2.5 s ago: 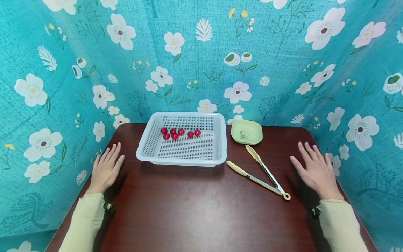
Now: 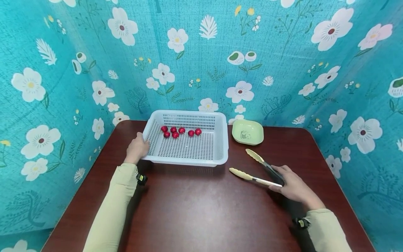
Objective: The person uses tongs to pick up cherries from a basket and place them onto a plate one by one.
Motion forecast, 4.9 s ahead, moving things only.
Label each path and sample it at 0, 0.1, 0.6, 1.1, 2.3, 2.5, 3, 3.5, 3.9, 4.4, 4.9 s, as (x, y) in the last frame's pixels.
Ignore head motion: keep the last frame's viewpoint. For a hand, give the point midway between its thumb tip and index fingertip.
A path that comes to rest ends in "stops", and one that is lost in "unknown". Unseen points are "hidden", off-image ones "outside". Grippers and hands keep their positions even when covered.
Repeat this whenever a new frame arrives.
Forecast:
metal tongs with yellow tips: (264, 174) (268, 174) (282, 159) (256, 147) (222, 135) (218, 135) (214, 134) stops
right hand: (274, 177) (277, 177) (291, 165) (268, 152) (232, 139) (229, 139) (222, 137) (221, 137) stops

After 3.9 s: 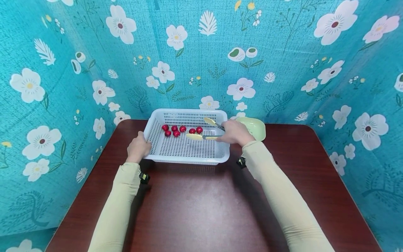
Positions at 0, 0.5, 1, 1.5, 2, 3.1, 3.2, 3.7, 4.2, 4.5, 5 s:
metal tongs with yellow tips: (214, 133) (214, 133) (212, 133) (211, 136) (211, 137) (209, 137) (210, 136) (200, 134) (191, 137) stops
right hand: (222, 136) (221, 136) (221, 137) (218, 139) (218, 140) (218, 140) (218, 139) (208, 137) (198, 139) stops

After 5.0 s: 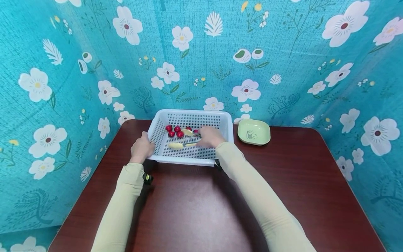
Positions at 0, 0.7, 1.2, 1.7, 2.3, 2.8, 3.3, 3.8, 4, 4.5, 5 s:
metal tongs with yellow tips: (193, 141) (194, 144) (195, 143) (196, 142) (197, 139) (197, 138) (198, 137) (200, 134) (203, 132) (208, 132) (215, 132)
red cherry: (180, 134) (180, 134) (180, 134) (180, 134) (180, 134) (182, 134) (182, 133) (182, 128) (184, 125) (188, 125) (195, 124)
right hand: (200, 142) (202, 147) (203, 144) (204, 145) (204, 143) (204, 142) (205, 140) (208, 135) (209, 133) (214, 133) (221, 134)

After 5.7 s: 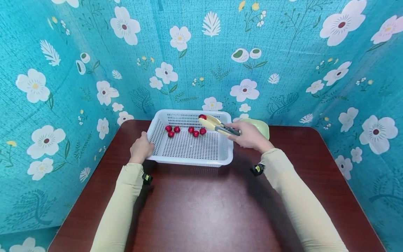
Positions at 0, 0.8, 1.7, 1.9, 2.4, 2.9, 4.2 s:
metal tongs with yellow tips: (222, 127) (246, 125) (263, 128) (265, 130) (265, 134) stops
red cherry: (202, 118) (226, 113) (248, 114) (251, 117) (252, 122) (250, 125) hidden
right hand: (230, 131) (253, 128) (271, 133) (274, 135) (273, 139) stops

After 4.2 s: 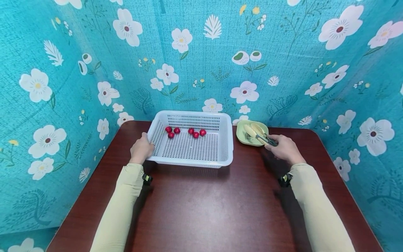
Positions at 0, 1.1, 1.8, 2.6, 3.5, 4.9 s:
metal tongs with yellow tips: (262, 136) (268, 124) (265, 128) (240, 131) (222, 132) (213, 136)
right hand: (270, 141) (274, 131) (270, 131) (246, 135) (226, 132) (217, 137)

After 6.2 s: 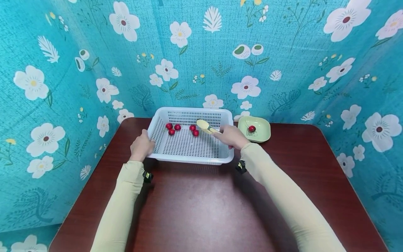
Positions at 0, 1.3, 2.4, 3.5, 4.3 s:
metal tongs with yellow tips: (215, 132) (217, 130) (228, 126) (250, 124) (270, 126)
red cherry: (201, 126) (200, 120) (208, 113) (230, 110) (250, 111)
right hand: (220, 136) (221, 131) (232, 129) (254, 129) (275, 131)

